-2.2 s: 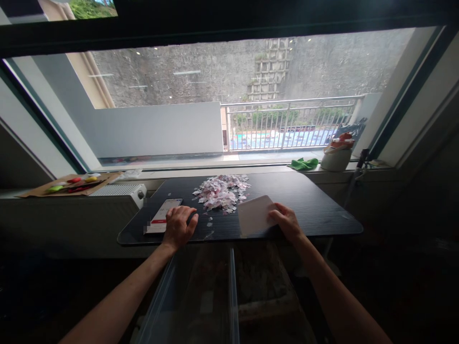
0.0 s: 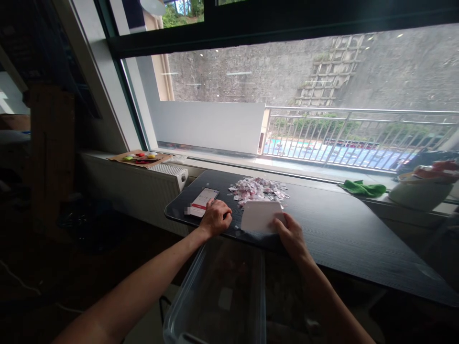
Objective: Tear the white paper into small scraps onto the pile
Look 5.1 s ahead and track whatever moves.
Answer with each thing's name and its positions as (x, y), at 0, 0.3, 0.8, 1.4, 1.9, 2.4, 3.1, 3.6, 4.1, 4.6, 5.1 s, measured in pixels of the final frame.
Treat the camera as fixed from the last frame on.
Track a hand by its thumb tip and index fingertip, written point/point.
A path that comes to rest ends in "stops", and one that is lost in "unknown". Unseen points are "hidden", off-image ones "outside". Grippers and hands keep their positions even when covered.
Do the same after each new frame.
white rectangular card: (261, 218) (259, 216) (255, 219) (256, 219) (244, 212) (244, 217) (296, 204) (293, 210) stops
left hand: (229, 214)/(231, 217) (230, 214)/(231, 217) (230, 213)/(231, 217) (229, 211)/(231, 216) (225, 204)/(229, 202) (225, 204)/(229, 202) (233, 218)/(233, 217) (235, 226)/(236, 219) stops
right hand: (274, 218)/(272, 216) (271, 218)/(270, 216) (267, 220)/(265, 218) (268, 221)/(267, 218) (255, 214)/(254, 211) (255, 219)/(253, 216) (303, 213)/(308, 207) (305, 217)/(309, 208) (307, 217)/(313, 209) stops

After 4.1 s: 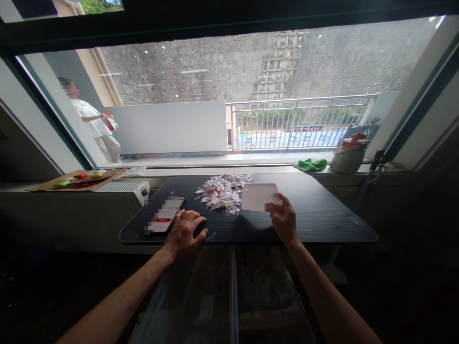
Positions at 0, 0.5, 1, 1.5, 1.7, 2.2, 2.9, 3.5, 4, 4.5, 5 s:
white rectangular card: (260, 198) (260, 198) (260, 200) (256, 208) (255, 213) (252, 218) (253, 213) (251, 200) (248, 203) (251, 206) (255, 204)
left hand: (205, 230)/(206, 223) (205, 230)/(206, 223) (206, 230)/(206, 223) (214, 221)/(214, 219) (215, 222)/(214, 221) (215, 221)/(214, 221) (215, 221)/(214, 221) (217, 222)/(219, 214) (221, 228)/(225, 218) (182, 210)/(186, 208) (204, 214)/(208, 214)
right hand: (269, 203)/(274, 194) (269, 203)/(274, 194) (269, 204)/(274, 195) (271, 207)/(270, 199) (269, 209)/(267, 201) (266, 210)/(261, 205) (268, 207)/(265, 203) (261, 206)/(263, 199) (259, 208)/(260, 201) (263, 209)/(261, 202) (265, 207)/(267, 201)

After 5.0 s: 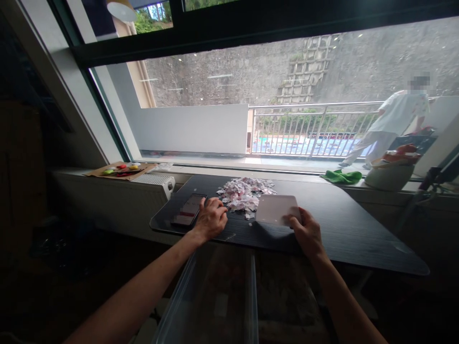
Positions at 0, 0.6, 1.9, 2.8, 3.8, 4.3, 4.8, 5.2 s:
white rectangular card: (277, 210) (271, 211) (280, 210) (277, 210) (277, 210) (271, 212) (262, 215) (266, 213)
left hand: (225, 213)/(228, 213) (240, 227)/(244, 222) (255, 224)/(254, 227) (240, 216)/(247, 218) (239, 211)/(238, 214) (226, 219)/(229, 219) stops
right hand: (288, 215)/(289, 208) (285, 217)/(284, 208) (294, 214)/(294, 209) (290, 215)/(289, 209) (290, 214)/(289, 208) (282, 217)/(283, 211) (275, 221)/(277, 215) (278, 217)/(280, 211)

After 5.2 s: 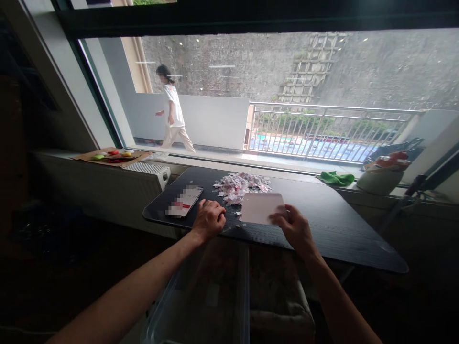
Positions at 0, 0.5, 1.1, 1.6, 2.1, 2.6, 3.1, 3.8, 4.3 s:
white rectangular card: (263, 208) (268, 211) (258, 218) (258, 219) (261, 215) (284, 215) (259, 220) stops
right hand: (274, 213)/(276, 208) (279, 218)/(281, 212) (271, 223)/(273, 217) (270, 224)/(270, 217) (273, 221)/(273, 215) (298, 223)/(298, 218) (273, 223)/(272, 218) stops

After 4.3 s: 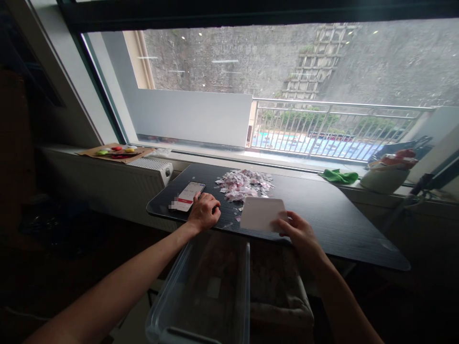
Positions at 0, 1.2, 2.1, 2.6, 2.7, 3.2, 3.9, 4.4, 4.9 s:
white rectangular card: (263, 215) (282, 215) (248, 215) (262, 203) (259, 205) (254, 207) (252, 211) (247, 212) (248, 214)
right hand: (277, 219)/(277, 213) (293, 220)/(294, 215) (258, 217)/(260, 213) (271, 211)/(275, 207) (269, 212)/(273, 207) (264, 213)/(267, 207) (264, 215)/(265, 209) (258, 215)/(258, 210) (260, 217)/(260, 210)

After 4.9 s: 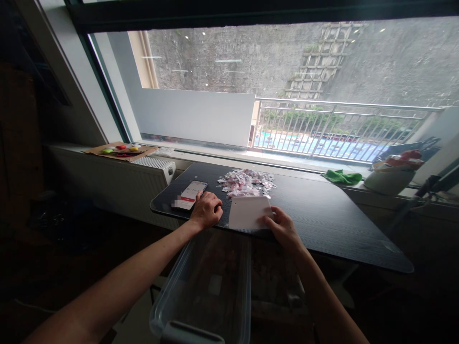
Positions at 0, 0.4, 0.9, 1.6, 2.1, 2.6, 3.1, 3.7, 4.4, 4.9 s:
white rectangular card: (250, 213) (258, 204) (266, 204) (264, 203) (266, 206) (270, 204) (270, 203) (264, 204) (269, 200) (259, 192)
left hand: (219, 207)/(222, 208) (219, 207)/(222, 208) (219, 207)/(221, 208) (219, 206)/(221, 207) (221, 206)/(223, 206) (243, 213)/(239, 217) (235, 203)/(233, 207) (236, 208)/(238, 209) (219, 206)/(222, 207) (219, 206)/(222, 206)
right hand: (262, 216)/(262, 210) (272, 210)/(272, 204) (279, 208)/(281, 201) (276, 208)/(277, 201) (280, 210)/(279, 203) (283, 209)/(283, 203) (283, 209)/(283, 202) (277, 210)/(277, 203) (279, 203)/(280, 197) (272, 194)/(270, 187)

